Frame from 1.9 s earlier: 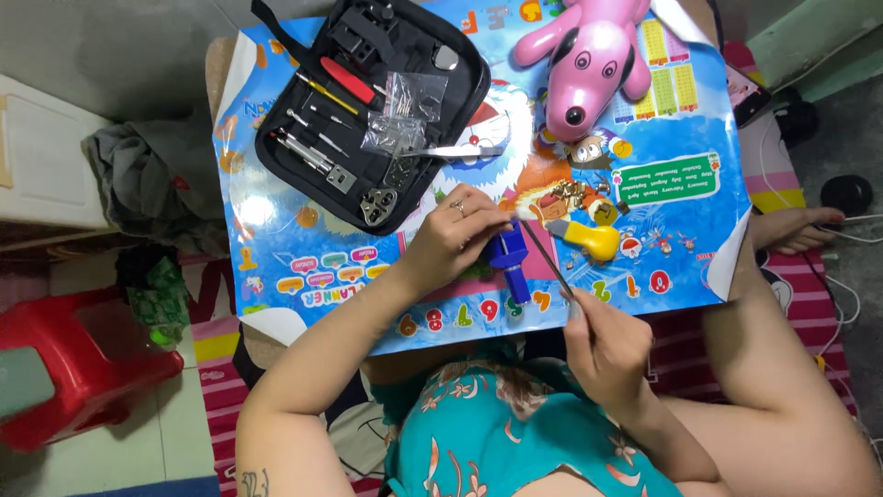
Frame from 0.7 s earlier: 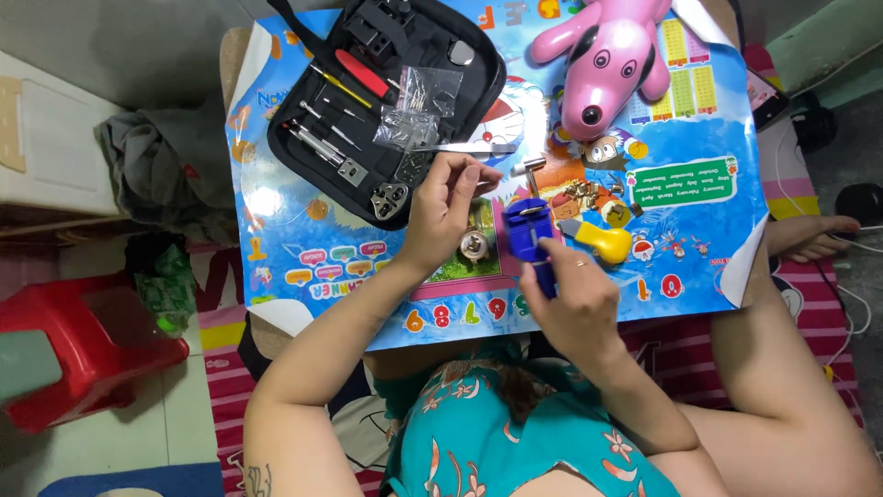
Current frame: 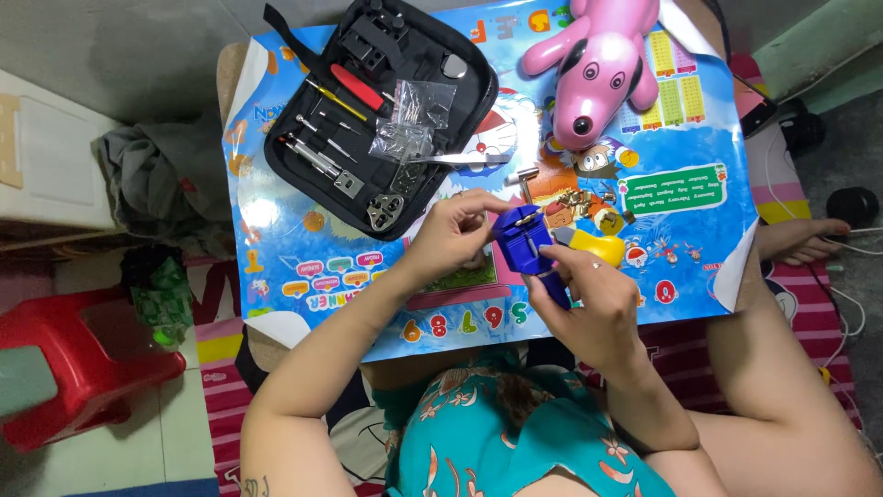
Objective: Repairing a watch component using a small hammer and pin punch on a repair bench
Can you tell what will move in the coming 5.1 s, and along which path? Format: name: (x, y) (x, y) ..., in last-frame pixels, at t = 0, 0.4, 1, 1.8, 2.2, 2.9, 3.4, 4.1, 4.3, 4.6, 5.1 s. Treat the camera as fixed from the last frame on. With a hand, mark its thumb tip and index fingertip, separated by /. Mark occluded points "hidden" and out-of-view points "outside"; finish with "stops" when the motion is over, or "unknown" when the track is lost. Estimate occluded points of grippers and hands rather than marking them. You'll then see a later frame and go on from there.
blue watch link pin remover: (528, 247) (523, 246) (495, 248) (506, 229) (503, 238) (497, 226) (497, 218) stops
short gold watch band piece: (526, 218) (526, 217) (521, 224) (532, 209) (537, 220) (551, 239) (531, 238) (527, 239) (524, 241) (525, 251) (523, 252)
left hand: (510, 229)/(523, 213) (507, 229)/(515, 220) (503, 217)/(505, 231) (507, 218)/(514, 208) (507, 217)/(517, 214) (527, 248)/(533, 220) (525, 240)/(527, 233) (520, 245)/(526, 239) (516, 243)/(521, 240) (517, 256)/(517, 251) (518, 257)/(519, 249)
right hand: (533, 272)/(541, 246) (528, 269)/(537, 244) (518, 278)/(528, 254) (519, 258)/(528, 244) (552, 219)/(546, 218) (558, 243)/(558, 233) (533, 247)/(536, 233) (537, 243)/(532, 229) (535, 244)/(529, 233) (537, 250)/(530, 248) (545, 255)/(538, 253)

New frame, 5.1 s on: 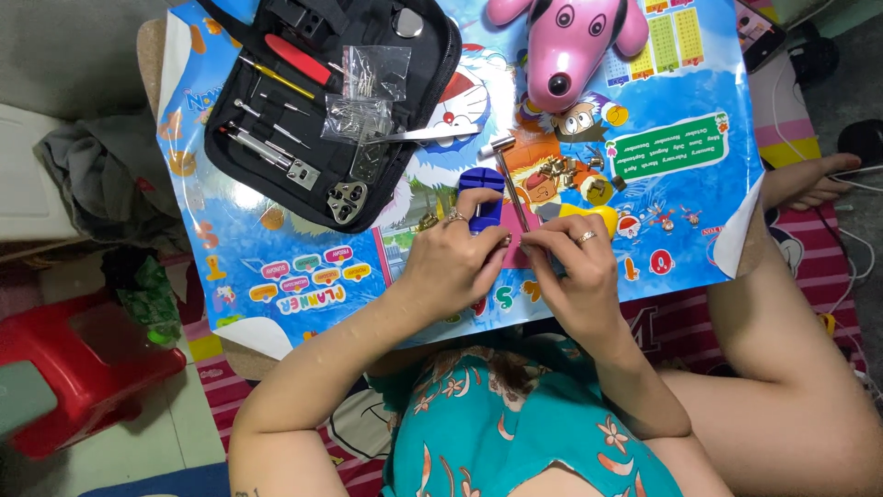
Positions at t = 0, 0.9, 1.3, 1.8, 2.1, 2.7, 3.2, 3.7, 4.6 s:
small metal hammer: (515, 192) (515, 192) (515, 192) (515, 192) (515, 192) (515, 192) (515, 192) (515, 192) (578, 229)
short gold watch band piece: (508, 240) (523, 249) (521, 249) (523, 263) (527, 273) hidden hidden hidden hidden
left hand: (503, 247)/(504, 236) (514, 253)/(511, 251) (509, 253)/(505, 256) (517, 255)/(521, 259) (524, 266)/(518, 274) (533, 292)/(531, 285) (533, 312)/(539, 311) (521, 268)/(518, 269) (531, 224)/(522, 226)
right hand: (533, 241)/(525, 240) (540, 247)/(537, 240) (532, 245)/(531, 239) (527, 265)/(523, 288) (519, 289)/(532, 305) (568, 312)/(560, 327) (562, 316)/(555, 327) (559, 280)/(567, 278) (606, 284)/(595, 271)

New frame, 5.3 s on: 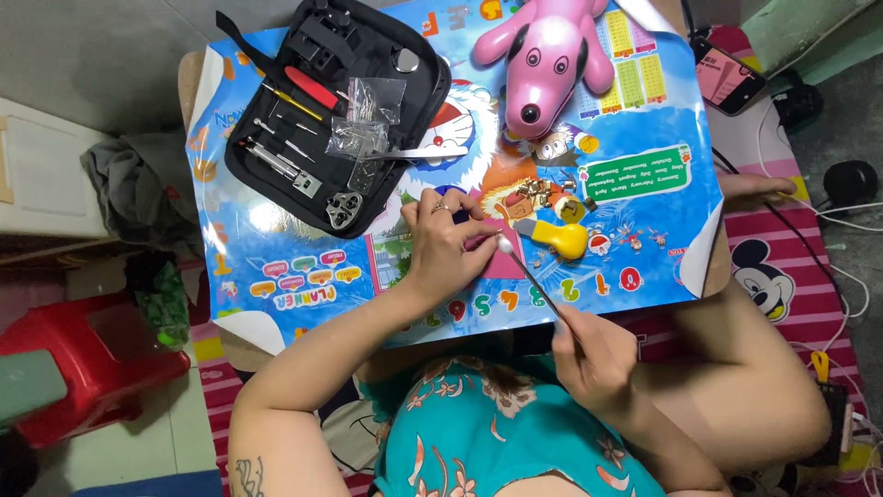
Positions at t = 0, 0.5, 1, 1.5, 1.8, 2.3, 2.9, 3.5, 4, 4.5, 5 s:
small metal hammer: (534, 280) (533, 270) (529, 268) (528, 268) (528, 271) (529, 269) (522, 257) (536, 262) (569, 265) (560, 267) (544, 280)
left hand: (499, 231)/(496, 232) (498, 234)/(491, 233) (495, 231)/(490, 233) (494, 233)/(488, 234) (495, 235)/(488, 235) (495, 234)/(486, 234) (517, 268)/(511, 270) (519, 274)/(515, 271) (524, 267)/(518, 266) (519, 264)/(516, 265) (509, 262)/(510, 271)
right hand: (558, 326)/(557, 306) (555, 303)/(547, 295) (553, 299)/(545, 294) (553, 301)/(545, 296) (555, 303)/(546, 297) (555, 300)/(546, 295) (530, 280)/(535, 263) (533, 271)/(528, 258) (532, 270)/(532, 260) (533, 281)/(538, 266) (526, 280)/(536, 263)

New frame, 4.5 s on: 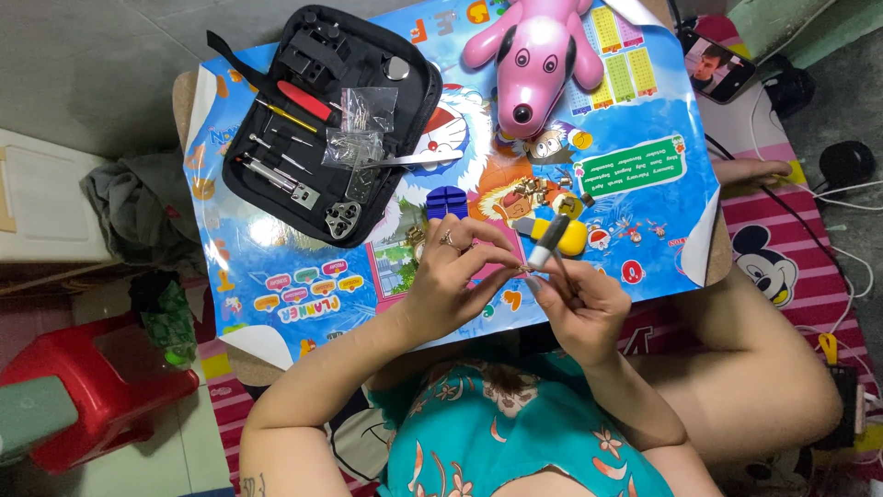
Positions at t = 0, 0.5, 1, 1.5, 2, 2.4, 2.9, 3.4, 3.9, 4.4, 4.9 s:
small metal hammer: (559, 262) (544, 276) (528, 272) (539, 261) (502, 238) (511, 236) (498, 242) (495, 245) (496, 237) (544, 256) (542, 289)
left hand: (517, 262)/(514, 263) (507, 261)/(509, 270) (506, 260)/(501, 261) (523, 254)/(516, 252) (500, 259)/(493, 254) (502, 254)/(494, 250) (503, 256)/(494, 256) (498, 262)/(495, 256) (505, 261)/(495, 259) (501, 253)/(494, 253) (511, 251)/(499, 252)
right hand: (532, 278)/(536, 263) (525, 277)/(534, 260) (521, 274)/(531, 255) (533, 262)/(527, 255) (521, 257)/(509, 249) (527, 263)/(518, 250) (519, 269)/(511, 256) (519, 266)/(511, 256) (517, 259)/(507, 254) (565, 285)/(551, 275) (563, 322)/(562, 301)

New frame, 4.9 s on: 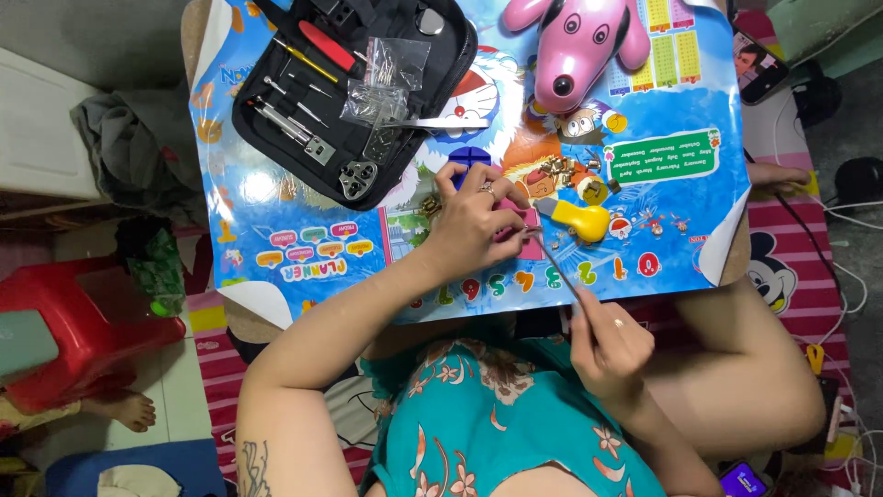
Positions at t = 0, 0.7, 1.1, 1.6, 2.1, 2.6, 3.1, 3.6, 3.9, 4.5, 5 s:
small metal hammer: (560, 272) (565, 274) (558, 268) (559, 271) (569, 283) (557, 214) (552, 222) (590, 257) (569, 262) (564, 287) (562, 260)
left hand: (531, 230)/(519, 230) (526, 226)/(515, 229) (535, 228)/(520, 229) (534, 230)/(520, 230) (528, 229)/(517, 231) (518, 239)/(513, 241) (517, 242)/(514, 244) (535, 255)/(532, 243) (532, 237)/(526, 241) (520, 238)/(520, 250) (526, 228)/(523, 234)
right hand: (577, 308)/(580, 287) (587, 314)/(594, 294) (579, 308)/(580, 291) (582, 314)/(581, 299) (591, 332)/(589, 312) (536, 254)/(538, 235) (529, 234)/(523, 231) (550, 242)/(542, 241) (554, 251)/(547, 242) (542, 250)/(541, 233) (543, 249)/(544, 226)

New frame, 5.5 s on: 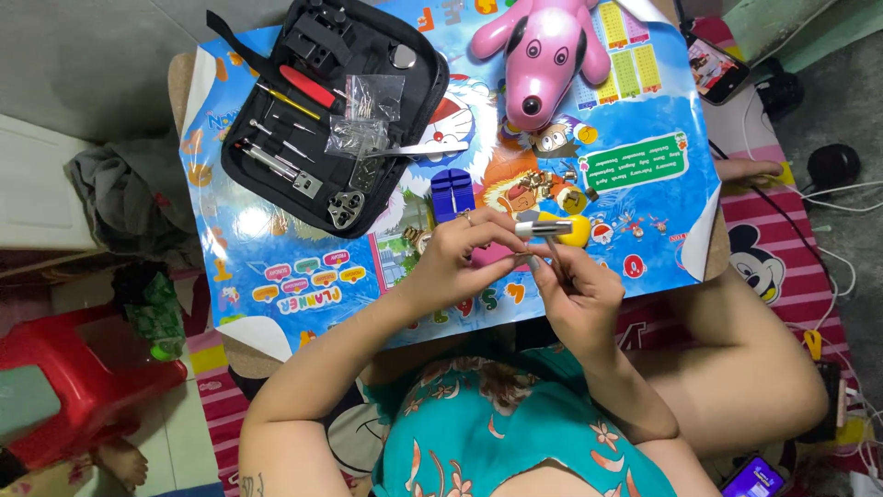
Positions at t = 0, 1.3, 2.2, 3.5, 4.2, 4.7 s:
small metal hammer: (552, 248) (554, 293) (600, 286) (545, 278) (559, 308) (547, 304)
left hand: (521, 257)/(523, 250) (512, 253)/(520, 249) (524, 267)/(533, 256) (516, 274)/(509, 264) (511, 270)/(499, 229) (512, 273)/(496, 229)
right hand: (532, 258)/(531, 251) (559, 317)/(559, 291) (573, 302)/(574, 284) (560, 295)/(549, 284) (575, 335)/(568, 319) (559, 327)/(556, 314)

